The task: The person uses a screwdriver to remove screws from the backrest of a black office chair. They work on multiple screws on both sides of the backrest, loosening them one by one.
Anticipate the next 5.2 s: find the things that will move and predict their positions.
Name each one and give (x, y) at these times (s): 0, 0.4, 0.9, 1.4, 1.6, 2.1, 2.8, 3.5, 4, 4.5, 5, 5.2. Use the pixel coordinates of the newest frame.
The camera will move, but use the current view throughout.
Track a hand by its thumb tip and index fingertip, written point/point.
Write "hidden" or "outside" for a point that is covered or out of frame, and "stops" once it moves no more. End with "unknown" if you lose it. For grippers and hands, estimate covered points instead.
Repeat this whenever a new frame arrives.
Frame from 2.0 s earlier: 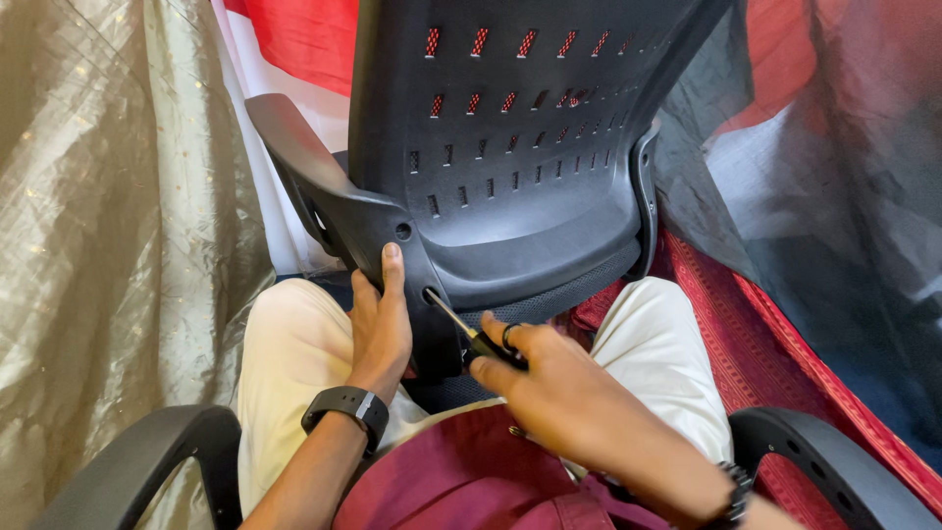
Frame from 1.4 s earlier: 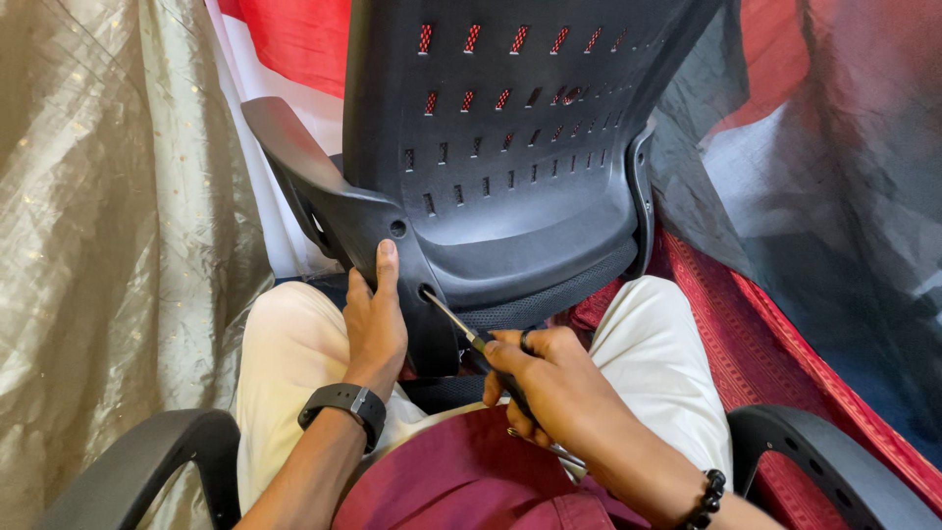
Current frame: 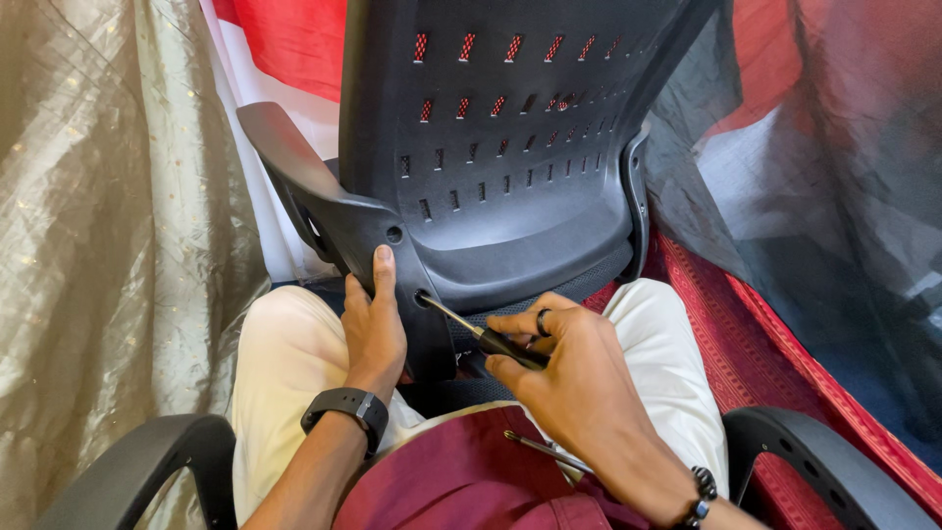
right hand: (486, 351)/(487, 312) (495, 355)/(512, 393) (501, 348)/(508, 377) (502, 346)/(513, 384) (485, 354)/(502, 339) (501, 347)/(512, 368) (497, 354)/(507, 340) (482, 357)/(484, 317) (508, 362)/(508, 355) (493, 358)/(509, 374) (503, 374)/(502, 326) (489, 357)/(511, 353)

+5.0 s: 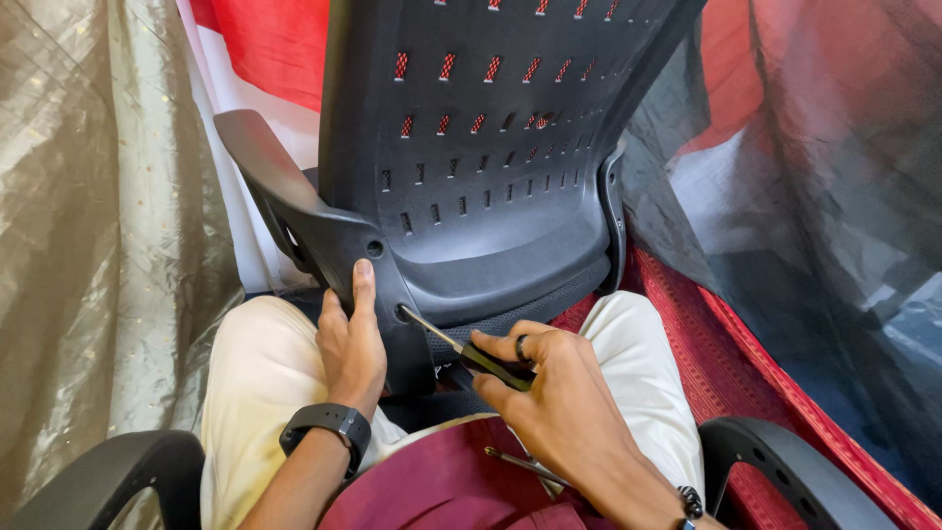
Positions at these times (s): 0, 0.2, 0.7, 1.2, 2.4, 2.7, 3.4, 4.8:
black-handled flat screwdriver: (465, 352) (462, 349) (463, 350) (468, 351) (498, 360) (499, 283) (440, 261) (460, 261)
left hand: (362, 263)/(357, 278) (362, 262)/(357, 279) (361, 262)/(359, 283) (363, 259)/(364, 282) (382, 263)/(342, 287) (417, 274)/(337, 279) (396, 269)/(332, 281) (398, 268)/(332, 287)
right hand: (484, 384)/(484, 336) (470, 367)/(492, 363) (471, 376)/(474, 329) (470, 371)/(474, 331) (522, 386)/(506, 359) (485, 326)/(497, 320) (412, 295)/(432, 294) (408, 339)/(442, 293)

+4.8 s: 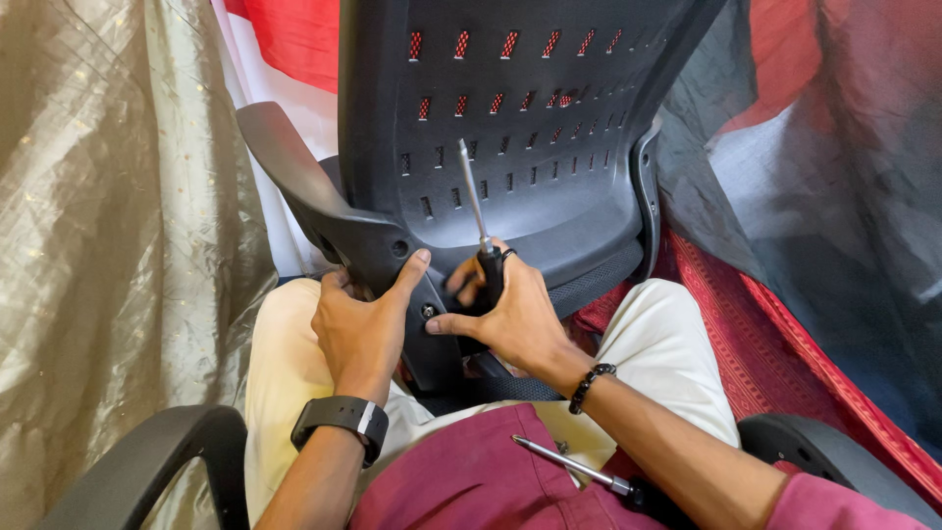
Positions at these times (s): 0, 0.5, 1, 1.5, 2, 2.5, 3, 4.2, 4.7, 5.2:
black-handled flat screwdriver: (487, 250) (445, 318) (432, 298) (553, 407) (546, 418) (550, 387) (601, 313) (647, 236) (670, 233) (636, 243)
black office chair: (500, 171) (500, 171) (500, 171) (500, 171) (500, 171) (495, 172) (489, 157) (453, 158) stops
left hand: (424, 258)/(359, 277) (424, 260)/(366, 276) (424, 262)/(371, 277) (427, 285)/(356, 275) (428, 279)/(357, 270) (419, 78)/(326, 31) (381, 53)/(351, 44) (336, 142)/(256, 98) (567, 298)/(558, 280) (565, 306)/(556, 292)
right hand: (434, 329)/(468, 283) (439, 333)/(423, 308) (431, 329)/(456, 309) (571, 456)/(575, 450) (563, 458)/(566, 445) (558, 429)/(548, 423) (588, 344)/(595, 355) (637, 250)/(642, 246) (647, 245)/(647, 244) (633, 256)/(641, 236)

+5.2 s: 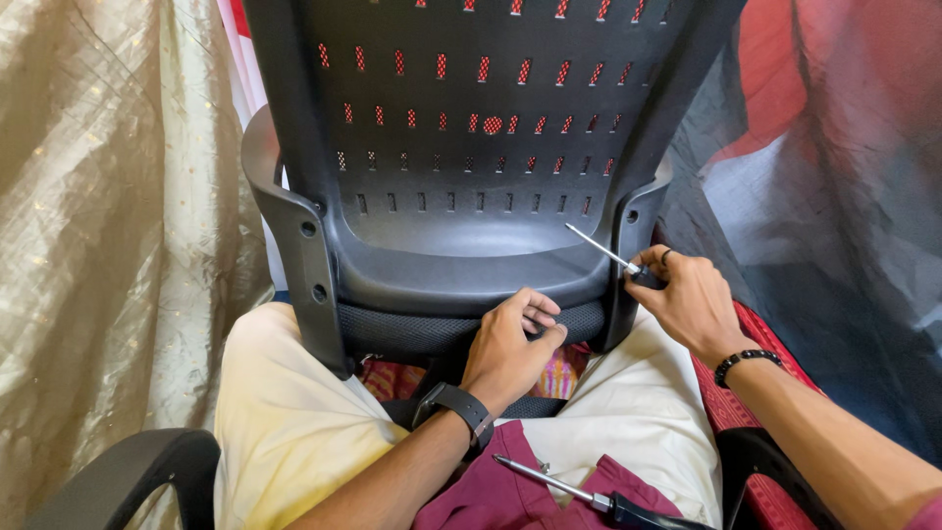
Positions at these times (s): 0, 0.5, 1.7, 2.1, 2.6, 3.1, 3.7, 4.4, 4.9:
black-handled flat screwdriver: (634, 271) (703, 276) (663, 325) (658, 324) (661, 323) (664, 320) (667, 321) (659, 320) (666, 316)
left hand: (562, 328)/(554, 314) (582, 324)/(575, 314) (652, 294)/(652, 303) (646, 292)/(647, 299) (647, 290)/(648, 299) (660, 300)/(654, 307) (661, 295)/(654, 303) (648, 292)/(653, 302) (663, 288)/(650, 300)
right hand: (631, 283)/(640, 264) (669, 291)/(672, 307) (685, 330)/(673, 349) (672, 327)/(657, 343) (689, 335)/(668, 345) (662, 335)/(664, 344) (687, 318)/(683, 337) (680, 328)/(660, 346) (668, 336)/(674, 361)

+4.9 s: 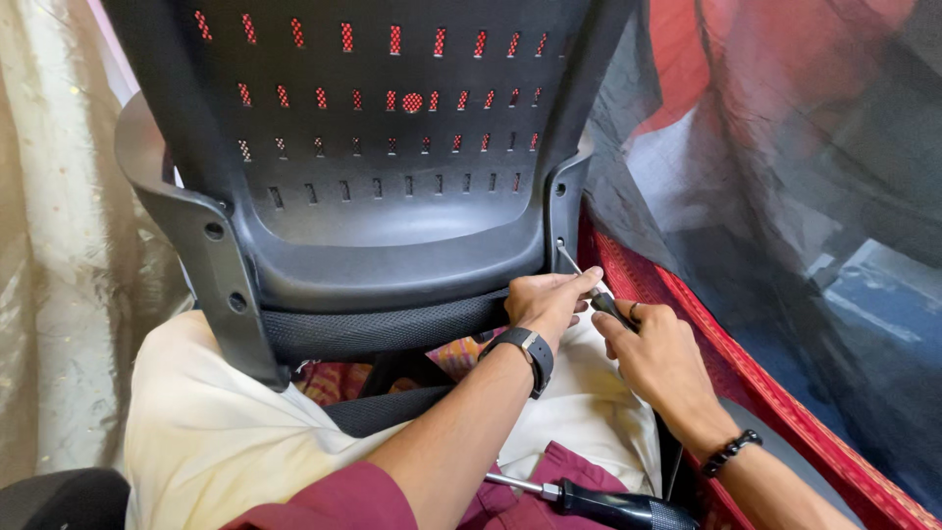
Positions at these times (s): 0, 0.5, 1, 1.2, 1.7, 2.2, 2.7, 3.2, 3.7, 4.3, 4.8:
black-handled flat screwdriver: (601, 299) (602, 302) (605, 306) (603, 304) (606, 303) (603, 304) (599, 303) (600, 302) (605, 308) (605, 306) (550, 333)
left hand: (597, 271)/(587, 285) (593, 271)/(592, 285) (591, 274)/(605, 285) (588, 271)/(603, 284) (596, 268)/(608, 283) (592, 271)/(605, 285) (587, 270)/(595, 286) (592, 270)/(592, 280) (588, 272)/(601, 277) (596, 267)/(595, 279) (554, 267)/(566, 272)
right hand: (603, 319)/(610, 342) (624, 305)/(592, 320) (625, 304)/(604, 328) (627, 311)/(608, 317) (606, 320)/(606, 310) (609, 317)/(601, 320) (606, 316)/(597, 309) (625, 302)/(598, 314) (599, 324)/(607, 302) (610, 325)/(616, 306) (597, 254)/(597, 252)

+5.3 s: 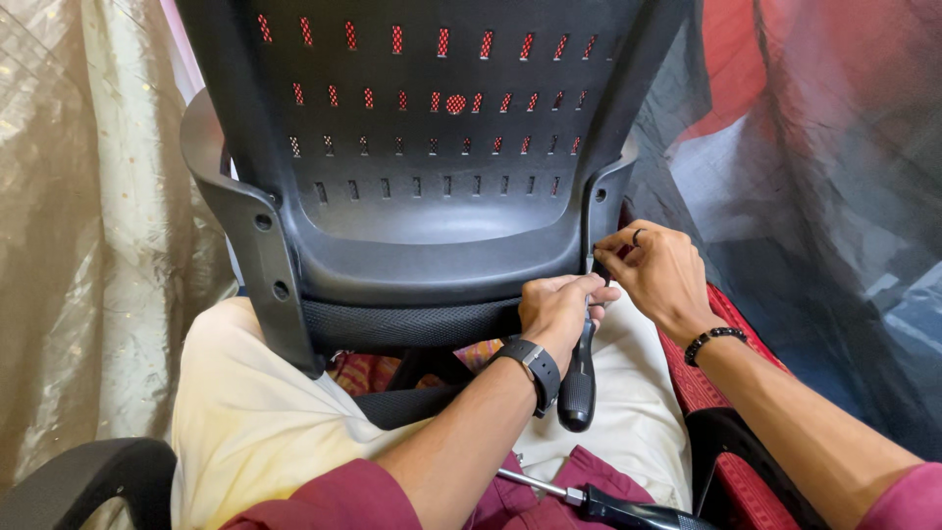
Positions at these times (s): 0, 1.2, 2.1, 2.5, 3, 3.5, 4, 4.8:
black-handled flat screwdriver: (583, 346) (595, 337) (632, 305) (633, 306) (634, 303) (638, 301) (636, 304) (651, 286)
left hand: (597, 278)/(606, 284) (596, 267)/(611, 276) (618, 265)/(629, 271) (618, 265)/(628, 275) (629, 266)/(622, 275) (627, 261)/(621, 276) (619, 261)/(619, 275) (611, 276)/(587, 288)
right hand: (603, 254)/(606, 248) (619, 251)/(616, 269) (642, 321)/(604, 330) (642, 316)/(606, 331) (627, 329)/(622, 334) (662, 303)/(659, 318) (630, 319)/(624, 314) (664, 281)/(638, 289)

